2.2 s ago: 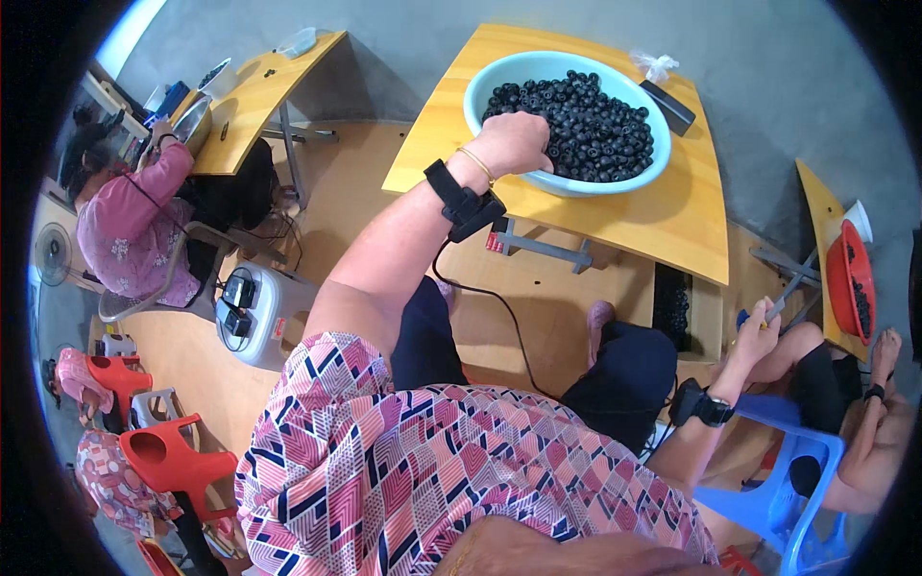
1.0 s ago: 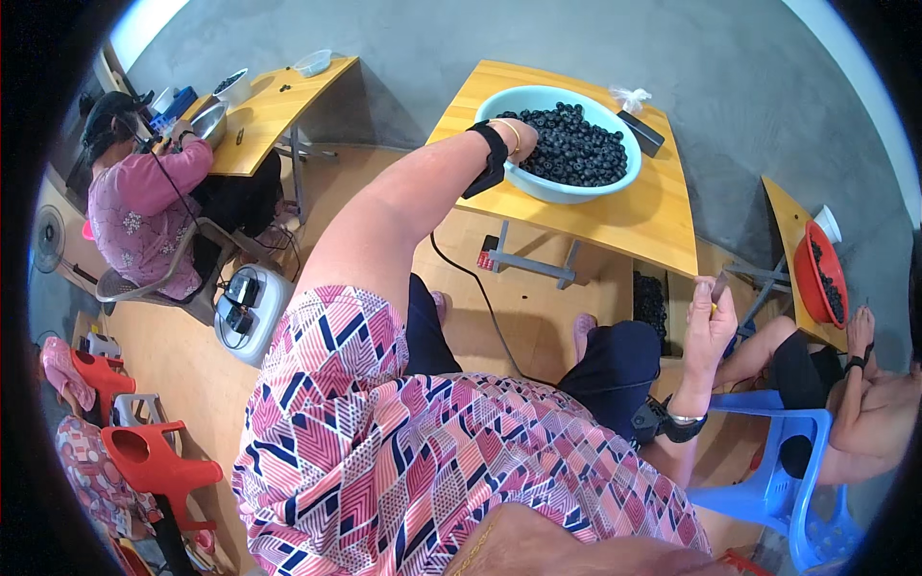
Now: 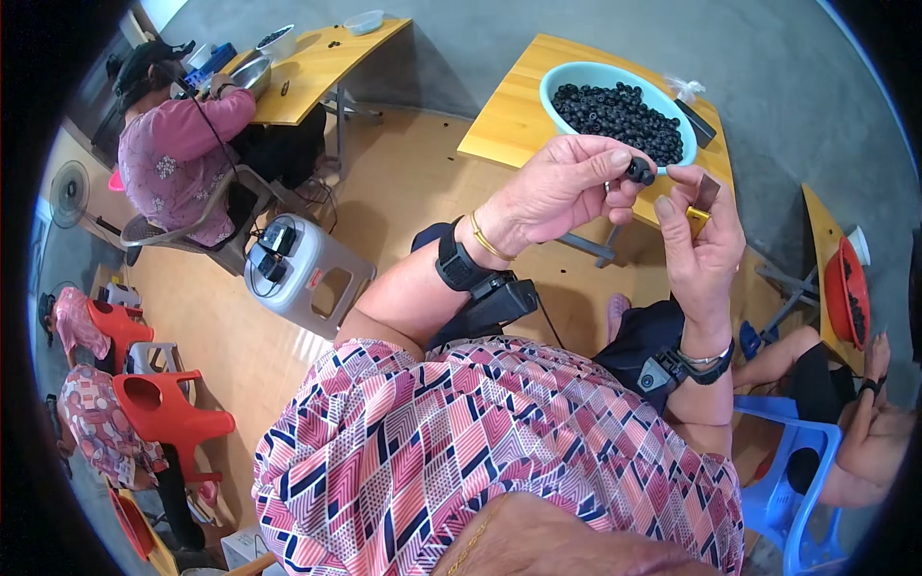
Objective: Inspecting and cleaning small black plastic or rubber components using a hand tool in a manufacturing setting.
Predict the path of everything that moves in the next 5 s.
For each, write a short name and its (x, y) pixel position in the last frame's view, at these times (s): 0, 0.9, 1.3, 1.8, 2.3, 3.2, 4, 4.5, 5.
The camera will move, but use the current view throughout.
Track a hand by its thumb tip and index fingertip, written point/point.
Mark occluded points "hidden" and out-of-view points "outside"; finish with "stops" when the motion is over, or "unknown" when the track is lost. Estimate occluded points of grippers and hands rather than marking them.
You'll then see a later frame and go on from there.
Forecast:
small metal blade tool with yellow handle: (703, 199) (691, 214) (691, 226) (683, 240) (703, 197) (652, 183) (631, 208) (686, 207) (676, 222)
small round black component: (637, 170) (655, 198) (658, 197) (655, 193) (643, 189) (639, 190) (643, 201) (643, 198) (646, 192)
left hand: (618, 151)/(647, 172) (643, 187)/(667, 188) (643, 196)/(664, 194) (638, 191)/(660, 187) (628, 179)/(652, 188) (625, 178)/(647, 188) (626, 185)/(641, 198) (623, 186)/(651, 191) (629, 185)/(650, 193)
right hand: (662, 202)/(676, 175) (651, 211)/(665, 183) (650, 215)/(661, 194) (648, 216)/(664, 203) (696, 209)/(691, 203) (658, 195)/(644, 212) (639, 224)/(638, 237) (653, 213)/(665, 192) (647, 205)/(656, 193)

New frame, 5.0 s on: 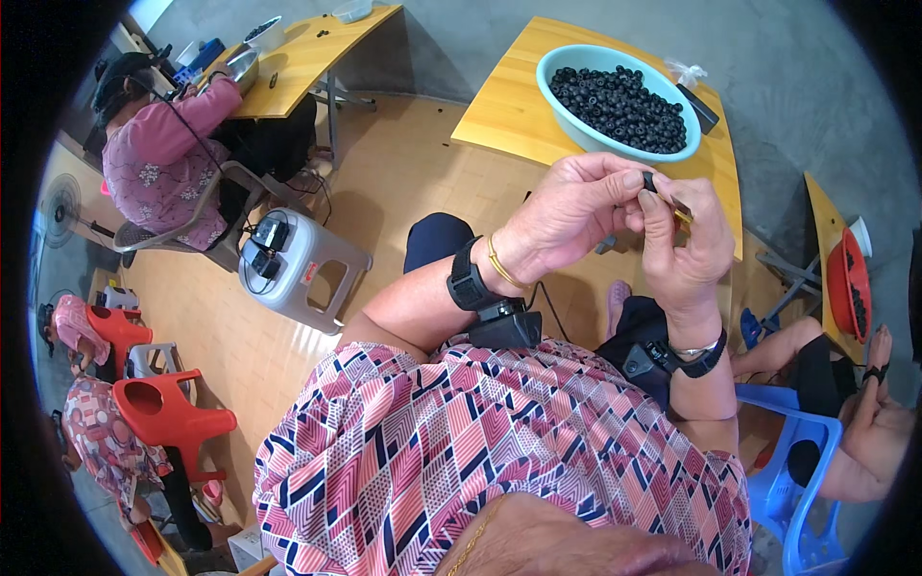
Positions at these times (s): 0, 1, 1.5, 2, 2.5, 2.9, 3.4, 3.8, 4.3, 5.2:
small metal blade tool with yellow handle: (681, 213) (682, 196) (679, 215) (656, 255) (781, 267) (770, 312) (779, 283) (738, 218) (695, 201) (692, 223)
small round black component: hidden hidden hidden hidden hidden hidden hidden (647, 151) (661, 201) (669, 179)
left hand: (630, 174)/(652, 182) (631, 177)/(647, 192) (627, 174)/(637, 193) (626, 179)/(642, 199) (621, 169)/(617, 166) (640, 148)/(639, 141) (633, 130)/(629, 124) (640, 158)/(658, 146) (651, 206)/(667, 195) (654, 173)/(673, 181)
right hand: (649, 195)/(659, 182) (643, 206)/(652, 173) (635, 208)/(647, 177) (631, 233)/(643, 204) (781, 264)/(791, 262) (763, 302)/(767, 302) (772, 285)/(769, 274) (725, 231)/(715, 224) (660, 214)/(667, 183) (668, 196)/(680, 188)

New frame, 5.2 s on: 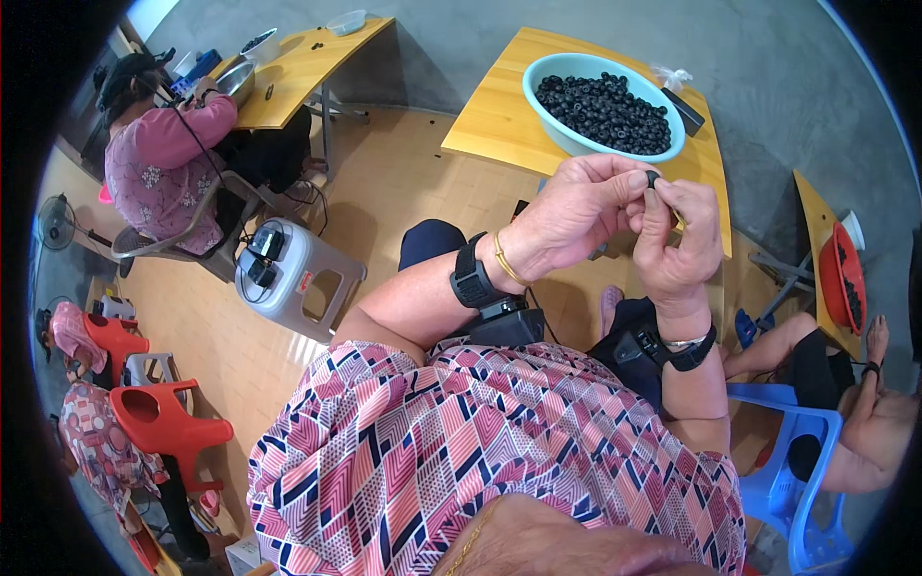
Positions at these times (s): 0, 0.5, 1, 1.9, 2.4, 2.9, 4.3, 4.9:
small metal blade tool with yellow handle: (676, 220) (680, 180) (657, 173) (627, 195) (651, 181) (647, 182) hidden (674, 208)
small round black component: (651, 179) (645, 181) (640, 180) (636, 190) (636, 187) (634, 185) (635, 186) (642, 198)
left hand: (636, 174)/(655, 181) (628, 171)/(655, 181) (621, 170)/(648, 175) (617, 184)/(639, 182) (617, 179)/(642, 175) (619, 180)/(640, 177) (617, 182)/(634, 187) (625, 191)/(641, 193)
right hand: (650, 196)/(662, 187) (687, 194)/(667, 208) (664, 188)/(651, 208) (637, 209)/(630, 216) (657, 194)/(645, 208) (651, 198)/(635, 207) (632, 209)/(637, 202) (639, 208)/(650, 188)

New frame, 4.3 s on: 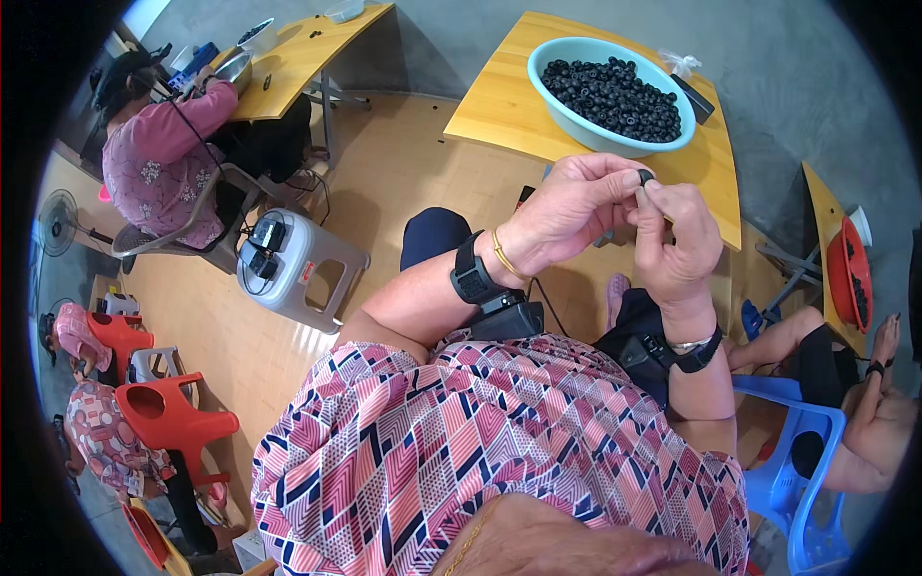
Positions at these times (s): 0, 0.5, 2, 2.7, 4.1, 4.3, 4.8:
small metal blade tool with yellow handle: hidden (686, 202) (752, 265) (773, 326) (711, 191) (703, 193) (703, 217)
left hand: (627, 173)/(645, 178) (635, 183)/(652, 185) (637, 198)/(638, 199) (616, 138)/(615, 127) (649, 200)/(654, 191) (654, 211)/(658, 195) (657, 208)/(674, 205)
right hand: (642, 202)/(647, 194) (650, 200)/(661, 180) (739, 263)/(746, 254) (761, 317)/(764, 314) (683, 200)/(683, 191) (674, 205)/(678, 196) (664, 219)/(685, 208)

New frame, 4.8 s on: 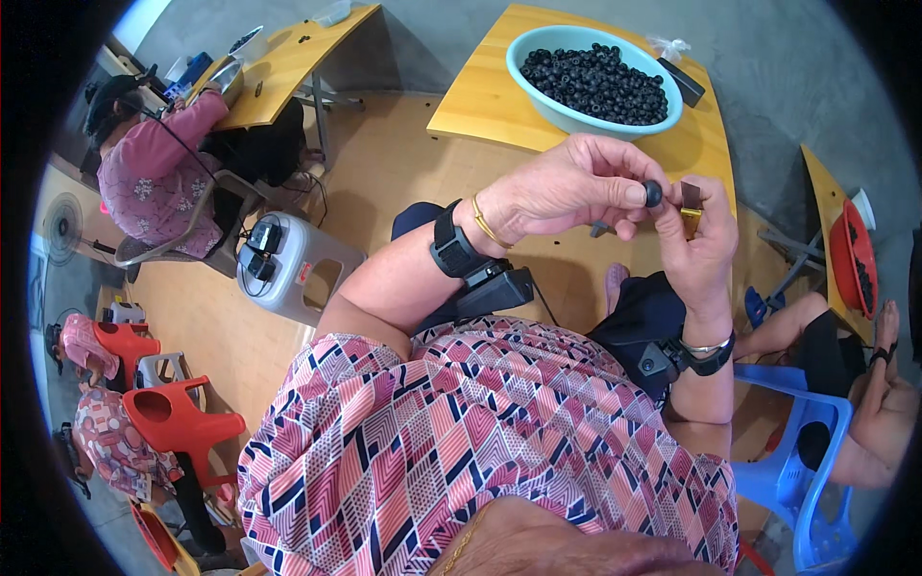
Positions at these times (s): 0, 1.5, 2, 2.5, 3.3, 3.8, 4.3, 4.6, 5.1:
small metal blade tool with yellow handle: (691, 202) (689, 226) (695, 219) (661, 176) (648, 178) (630, 198) (651, 179) (649, 178) (628, 196)
small round black component: (651, 193) (653, 188) (648, 179) (643, 183) (638, 179) (639, 187) stops
left hand: (639, 193)/(660, 190) (636, 189)/(654, 186) (632, 173)/(654, 180) (625, 176)/(649, 177) (625, 176)/(646, 176) (624, 185)/(641, 186) (623, 185)/(644, 182) (623, 184)/(641, 182) (622, 187)/(638, 187)
right hand: (651, 206)/(672, 193) (653, 203)/(659, 189) (673, 203)/(679, 187) (668, 192)/(654, 208) (652, 191)/(640, 206) (637, 210)/(627, 219) (655, 194)/(642, 206) (652, 193)/(640, 207) (635, 210)/(626, 220)

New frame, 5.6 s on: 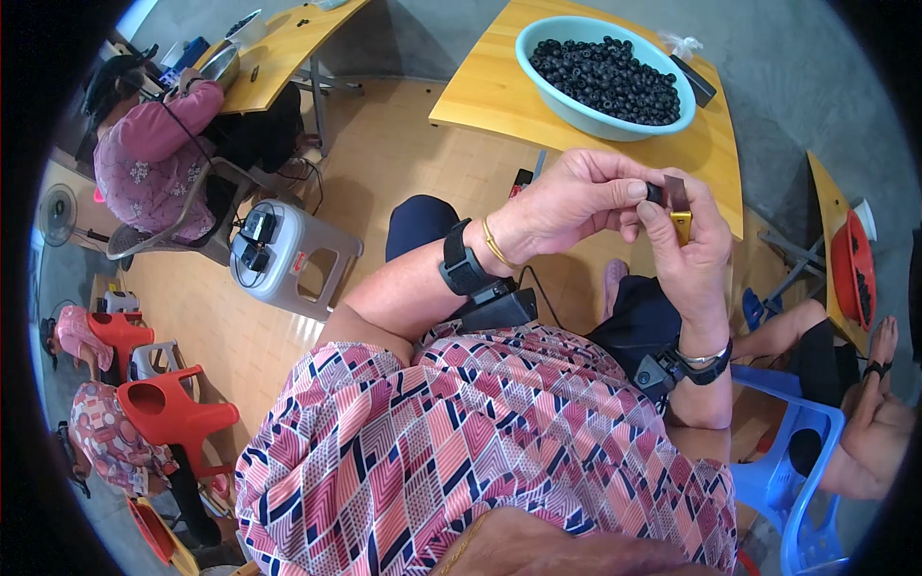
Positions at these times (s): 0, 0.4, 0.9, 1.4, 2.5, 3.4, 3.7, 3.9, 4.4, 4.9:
small metal blade tool with yellow handle: (678, 204) (685, 208) (666, 228) (668, 182) (626, 200) (682, 208) (668, 234) (678, 228) (671, 186) (654, 179)
small round black component: (654, 194) (656, 181) (647, 170) (646, 180) (644, 186) (650, 179) (650, 176) (643, 173) (638, 174) (638, 179)
left hand: (636, 183)/(658, 189) (642, 174)/(661, 184) (630, 163)/(651, 169) (631, 176)/(651, 175) (630, 182)/(645, 178) (634, 176)/(651, 189) (633, 169)/(646, 185) (627, 166)/(645, 180) (619, 167)/(649, 172) (620, 172)/(646, 173)
right hand: (650, 202)/(661, 175) (650, 193)/(656, 176) (643, 203)/(652, 196) (672, 198)/(656, 202) (633, 213)/(625, 218) (647, 195)/(658, 187) (647, 195)/(656, 191) (640, 211)/(661, 196) (674, 201)/(657, 205) (657, 194)/(642, 203)

